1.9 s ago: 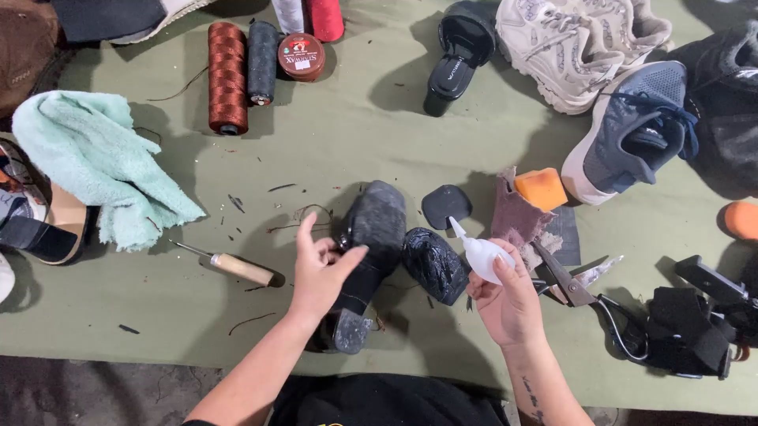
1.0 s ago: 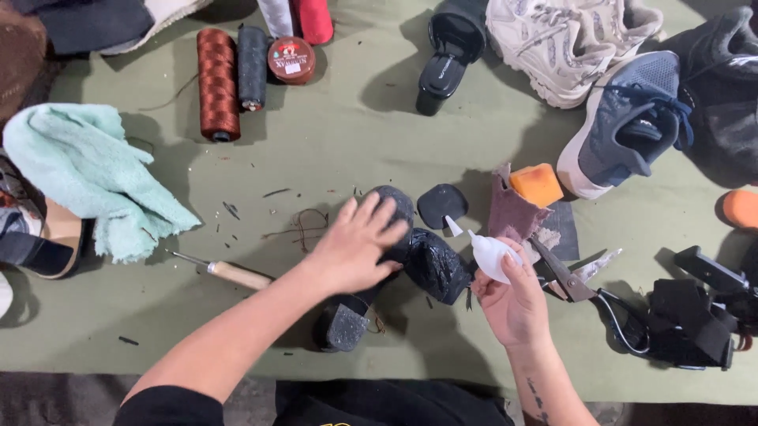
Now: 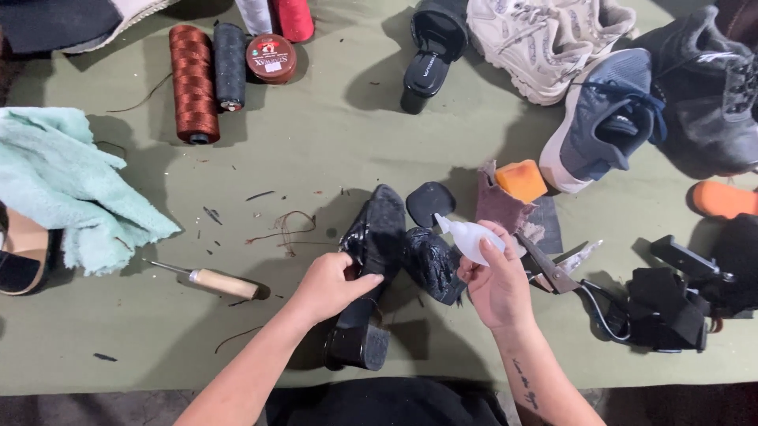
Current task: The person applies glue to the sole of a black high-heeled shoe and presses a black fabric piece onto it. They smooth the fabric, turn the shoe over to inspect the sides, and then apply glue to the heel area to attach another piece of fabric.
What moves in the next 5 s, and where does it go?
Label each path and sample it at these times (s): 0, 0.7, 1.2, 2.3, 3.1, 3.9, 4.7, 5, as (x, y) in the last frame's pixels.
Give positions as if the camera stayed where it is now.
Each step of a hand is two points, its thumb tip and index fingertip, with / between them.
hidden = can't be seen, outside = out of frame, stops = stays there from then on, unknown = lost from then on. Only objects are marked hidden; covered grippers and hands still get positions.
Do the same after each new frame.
black high-heeled sandal: (372, 272) (387, 281) (383, 283) (381, 284) (372, 278) (381, 270) (374, 267) (364, 265)
white glue bottle: (475, 240) (453, 232) (445, 240) (450, 227) (462, 246) (445, 258) (431, 271) (476, 245)
left hand: (375, 283)/(355, 290) (394, 290)/(397, 279) (387, 291)/(392, 280) (381, 292)/(390, 277) (370, 285)/(375, 267) (383, 281)/(387, 261) (376, 272)/(378, 249) (362, 269)/(366, 249)
right hand: (485, 238)/(483, 225) (442, 236)/(456, 215) (436, 244)/(447, 221) (442, 233)/(455, 210) (458, 251)/(470, 226) (428, 263)/(448, 238) (421, 285)/(436, 254) (477, 263)/(481, 220)

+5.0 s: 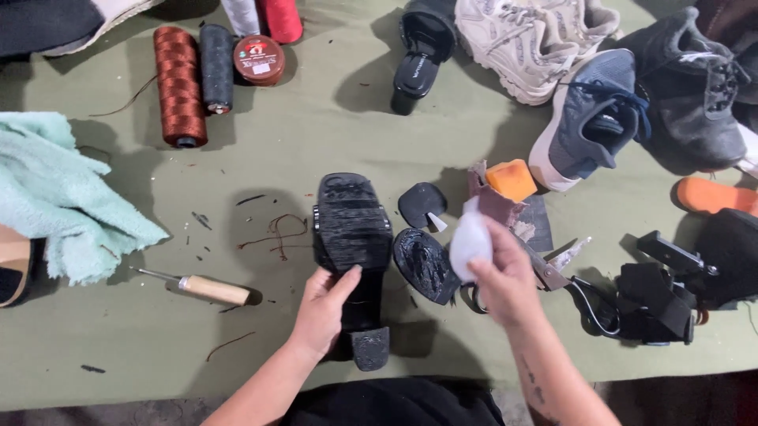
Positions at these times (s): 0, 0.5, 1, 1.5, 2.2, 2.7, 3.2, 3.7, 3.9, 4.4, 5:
black high-heeled sandal: (359, 266) (346, 263) (342, 261) (344, 262) (362, 266) (366, 266) stops
white glue bottle: (470, 244) (463, 130) stops
large black fabric sole piece: (425, 265) (425, 265) (425, 265) (425, 259) (342, 231) (327, 228) (326, 231) (346, 227) (337, 225) (334, 225) (340, 228)
left hand: (358, 270)/(361, 250) (344, 264)/(343, 243) (342, 264)/(340, 243) (337, 256)/(336, 229) (334, 252)/(353, 228) (352, 264)/(355, 237) (367, 270)/(361, 238) (364, 267)/(363, 242) (370, 277)/(364, 251) (364, 274)/(364, 244) (369, 274)/(369, 249)
right hand: (472, 261)/(475, 219) (451, 137)/(470, 118) (459, 182)/(489, 160) (424, 281)/(428, 261) (394, 231)/(396, 215) (386, 226)/(393, 212) (383, 225)/(391, 218) (367, 213)/(392, 178) (323, 255)/(354, 184) (326, 249)/(365, 187) (343, 237)/(369, 178)

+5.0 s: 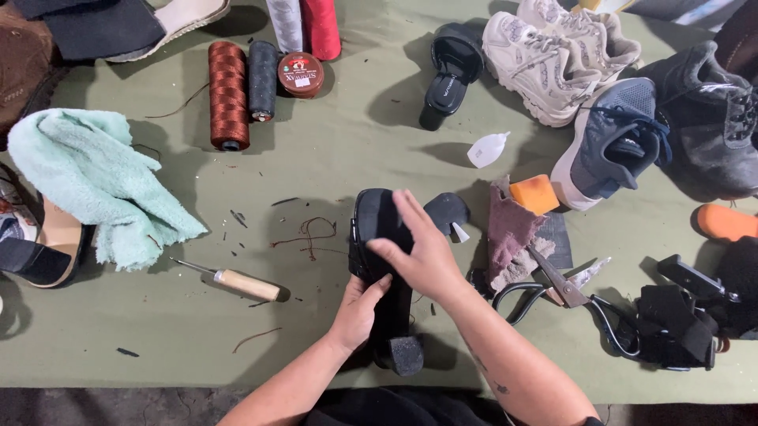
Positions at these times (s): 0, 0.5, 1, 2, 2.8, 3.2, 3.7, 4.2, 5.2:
black high-heeled sandal: (388, 278) (406, 284) (429, 274) (424, 281) stops
large black fabric sole piece: (381, 227) (411, 242) (436, 232) (433, 245) (430, 251) (429, 252) (431, 254) (432, 252) (429, 248)
left hand: (391, 281)/(392, 257) (398, 284)/(408, 262) (434, 206)/(431, 200) (426, 223)/(427, 225) (421, 218)/(407, 233) (423, 219)/(414, 233) (421, 221)/(417, 234) (422, 217)/(416, 232) (431, 213)/(424, 228)
right hand: (371, 242)/(397, 188) (418, 210)/(415, 224) (439, 201)/(434, 199) (436, 206)/(434, 218) (430, 210)/(446, 230) (430, 210)/(445, 231) (427, 215)/(441, 229) (430, 210)/(434, 226) (435, 215)/(430, 226)

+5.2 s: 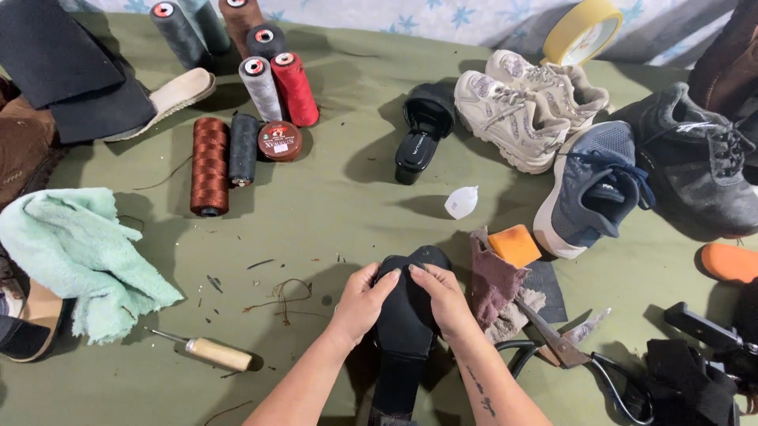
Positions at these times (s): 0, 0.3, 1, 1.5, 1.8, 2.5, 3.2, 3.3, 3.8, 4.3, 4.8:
black high-heeled sandal: (403, 343) (409, 323) (396, 294) (404, 286) (402, 285) (400, 296) (397, 296) (398, 298) (404, 312) (409, 342) (405, 352)
large black fabric sole piece: (405, 306) (423, 280) (398, 250) (410, 242) (408, 242) (402, 253) (400, 253) (399, 257) (407, 275) (415, 312) (409, 327)
left hand: (403, 271)/(396, 287) (419, 295)/(418, 278) (396, 270)/(386, 253) (396, 271)/(389, 250) (401, 279)/(393, 255) (395, 275)/(391, 255) (398, 273)/(389, 247) (399, 250)/(387, 224) (417, 247)/(409, 227) (431, 300)/(416, 279) (425, 318)/(414, 292)
right hand: (416, 268)/(411, 280) (438, 245)/(430, 258) (401, 272)/(401, 258) (416, 262)/(418, 254) (414, 263)/(415, 253) (407, 277)/(409, 259) (405, 278)/(405, 257) (402, 279)/(405, 260) (400, 307)/(408, 277) (439, 303)/(430, 304) (443, 318)/(425, 307)

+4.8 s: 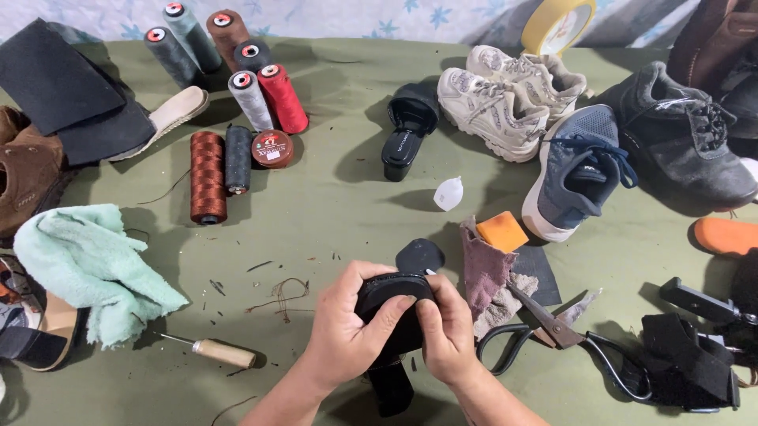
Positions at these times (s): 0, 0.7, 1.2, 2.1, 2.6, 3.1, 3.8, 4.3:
black high-heeled sandal: (391, 334) (391, 318) (372, 289) (370, 287) (371, 288) (373, 285) (373, 282) (391, 304)
large black fabric sole piece: (393, 310) (399, 283) (367, 242) (362, 251) (358, 252) (363, 242) (376, 238) (406, 260)
left hand: (405, 299)/(395, 276) (398, 261)/(390, 258) (367, 209)/(360, 214) (353, 214)/(353, 222) (351, 215)/(349, 224) (343, 213)/(342, 210) (370, 253)/(355, 238) (396, 294)/(390, 268)
right hand: (426, 301)/(411, 292) (420, 272)/(412, 271) (376, 220)/(384, 236) (364, 193)/(367, 222) (365, 207)/(373, 230) (373, 204)/(377, 211) (381, 196)/(380, 203) (428, 199)/(386, 193)

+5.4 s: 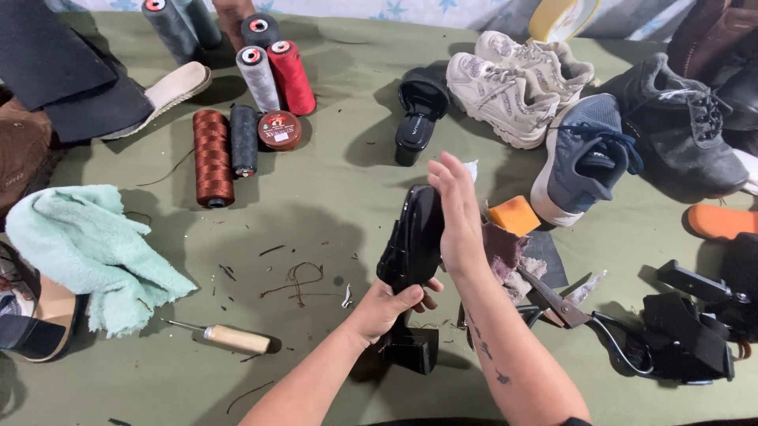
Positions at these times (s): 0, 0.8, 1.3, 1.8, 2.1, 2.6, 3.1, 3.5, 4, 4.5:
black high-heeled sandal: (410, 275) (367, 249) (354, 248) (300, 231) (312, 238) (370, 250) (415, 245) (362, 306) (366, 307) (369, 305)
large black fabric sole piece: (425, 232) (360, 205) (344, 206) (275, 191) (293, 197) (368, 202) hidden hidden hidden hidden
left hand: (426, 288)/(436, 280) (342, 240)/(400, 253) (327, 227)/(380, 241) (278, 204)/(324, 222) (293, 210)/(337, 227) (375, 243)/(384, 233) (366, 249)/(369, 233) (346, 231)/(348, 226) (350, 233)/(349, 239) (350, 233)/(351, 232)
right hand: (456, 186)/(444, 156) (388, 316)/(399, 267) (385, 300)/(395, 262) (436, 291)/(442, 302) (401, 308)/(406, 296) (358, 272)/(381, 207) (415, 218)/(416, 208) (352, 267)/(352, 263) (361, 228)/(352, 220) (353, 226)/(348, 230)

